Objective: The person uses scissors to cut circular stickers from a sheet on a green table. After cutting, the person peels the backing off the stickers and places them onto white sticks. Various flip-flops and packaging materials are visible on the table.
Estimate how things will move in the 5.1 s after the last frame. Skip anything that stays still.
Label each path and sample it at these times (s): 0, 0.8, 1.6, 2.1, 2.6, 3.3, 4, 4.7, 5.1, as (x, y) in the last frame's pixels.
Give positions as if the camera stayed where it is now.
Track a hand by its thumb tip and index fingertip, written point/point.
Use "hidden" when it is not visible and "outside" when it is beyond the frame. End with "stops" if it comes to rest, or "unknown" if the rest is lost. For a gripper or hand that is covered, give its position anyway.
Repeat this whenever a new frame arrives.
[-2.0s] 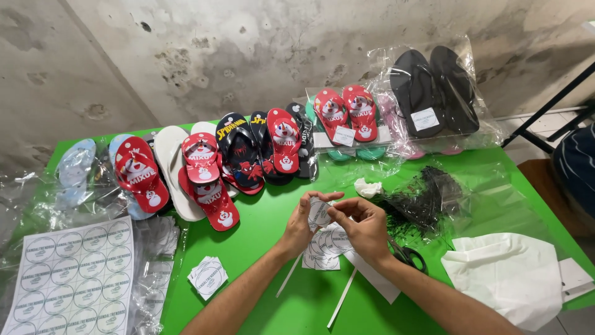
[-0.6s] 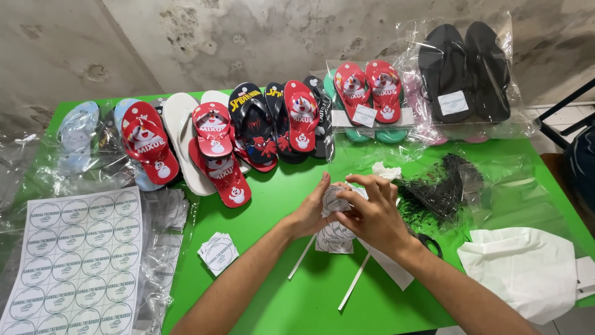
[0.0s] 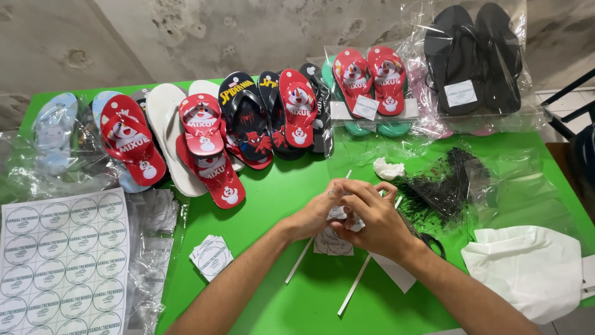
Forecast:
stack of cut stickers: (337, 212) (323, 193) (335, 193) (333, 196) (337, 206) (324, 196) stops
left hand: (342, 181)/(361, 185) (316, 168)/(335, 178) (309, 173)/(342, 178) (316, 178)/(345, 174) (329, 185)/(356, 179) (307, 174)/(340, 174) (309, 174)/(342, 177) (302, 173)/(334, 170) (307, 177)/(334, 173)
right hand: (329, 218)/(342, 208) (351, 223)/(350, 205) (347, 198)/(345, 205) (342, 202)/(360, 217) (340, 213)/(341, 210) (353, 198)/(354, 181) (350, 198)/(348, 182) (382, 168)/(382, 165) (353, 192)/(361, 188)

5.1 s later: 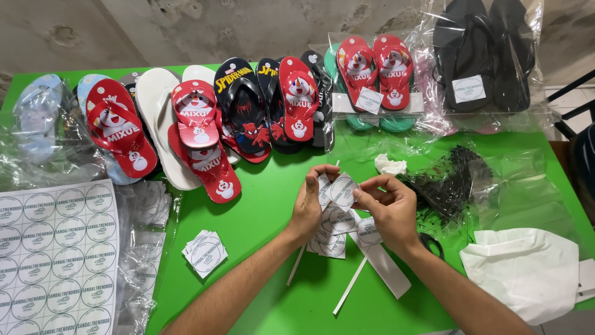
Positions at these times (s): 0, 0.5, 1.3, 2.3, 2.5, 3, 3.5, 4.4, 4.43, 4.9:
stack of cut stickers: (324, 190) (336, 195) (311, 191) (327, 197) (330, 197) (323, 194) (336, 203) (311, 186) (311, 186) (328, 194)
left hand: (305, 175)/(333, 170) (318, 186)/(345, 171) (296, 165)/(326, 162) (297, 179)/(332, 178) (305, 179)/(336, 179) (299, 164)/(341, 167) (322, 178)/(358, 181) (289, 160)/(325, 165) (289, 160)/(325, 165) (316, 168)/(347, 179)
right hand: (353, 191)/(361, 187) (353, 190)/(360, 193) (340, 226)/(333, 205) (342, 198)/(342, 203) (343, 199)/(343, 205) (341, 213)/(352, 208) (334, 214)/(338, 207) (339, 219)/(334, 200) (339, 218)/(335, 202) (343, 210)/(345, 211)

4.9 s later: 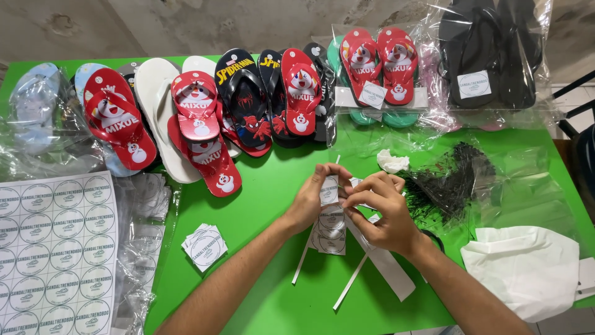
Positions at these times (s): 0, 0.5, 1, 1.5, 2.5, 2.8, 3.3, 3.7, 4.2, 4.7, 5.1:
stack of cut stickers: (329, 190) (337, 201) (338, 201) (314, 181) (339, 195) (347, 197) (314, 182) (316, 183) (320, 183) (347, 199) (345, 199)
left hand: (318, 163)/(349, 174) (339, 180)/(365, 189) (329, 176)/(358, 171) (286, 159)/(316, 167) (329, 173)/(355, 191) (336, 176)/(362, 181) (299, 154)/(324, 171) (314, 161)/(329, 169) (318, 162)/(336, 172) (340, 178)/(358, 188) (339, 178)/(359, 182)
right hand: (345, 206)/(347, 206) (346, 195)/(349, 192) (335, 208)/(340, 203) (337, 209)/(337, 195) (348, 201)/(354, 202) (355, 195)/(363, 191) (326, 236)/(330, 214) (325, 233)/(329, 217) (334, 226)/(334, 220) (356, 190)/(360, 191) (344, 192)/(352, 187)

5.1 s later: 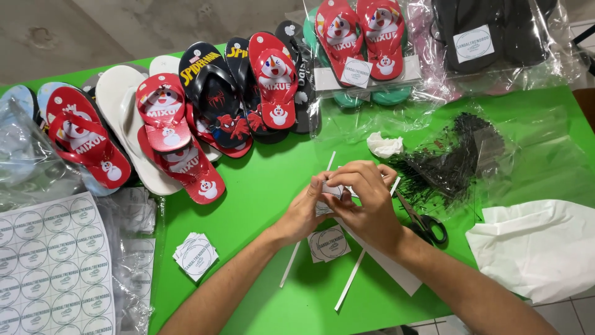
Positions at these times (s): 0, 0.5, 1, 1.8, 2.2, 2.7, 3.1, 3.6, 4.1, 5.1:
stack of cut stickers: (328, 196) (323, 198) (316, 203) (298, 183) (300, 182) (308, 187) (317, 203) (317, 205) (316, 202) (299, 186)
left hand: (320, 174)/(346, 173) (303, 169)/(342, 167) (310, 170)/(341, 168) (270, 154)/(315, 155) (273, 154)/(317, 159) (289, 157)/(330, 165) (312, 170)/(345, 187) (308, 173)/(347, 186) (303, 169)/(345, 173) (271, 157)/(317, 157)
right hand: (325, 191)/(330, 185) (318, 212)/(318, 195) (319, 213)/(316, 205) (313, 258)/(319, 233) (319, 255)/(323, 233) (318, 229)/(307, 232) (326, 205)/(322, 198) (316, 207)/(319, 205) (311, 214)/(313, 207) (316, 273)/(311, 240)

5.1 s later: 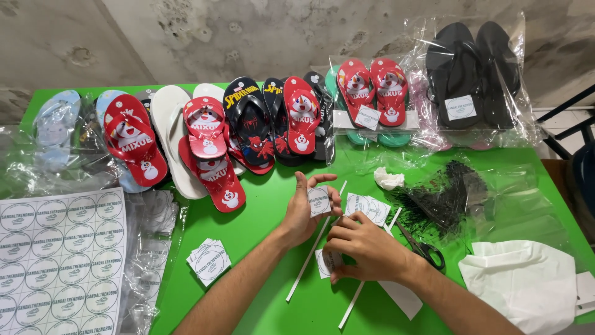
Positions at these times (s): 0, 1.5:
single square-cut sticker: (325, 263) (340, 256)
right hand: (328, 283)/(324, 252) (332, 265)/(335, 256)

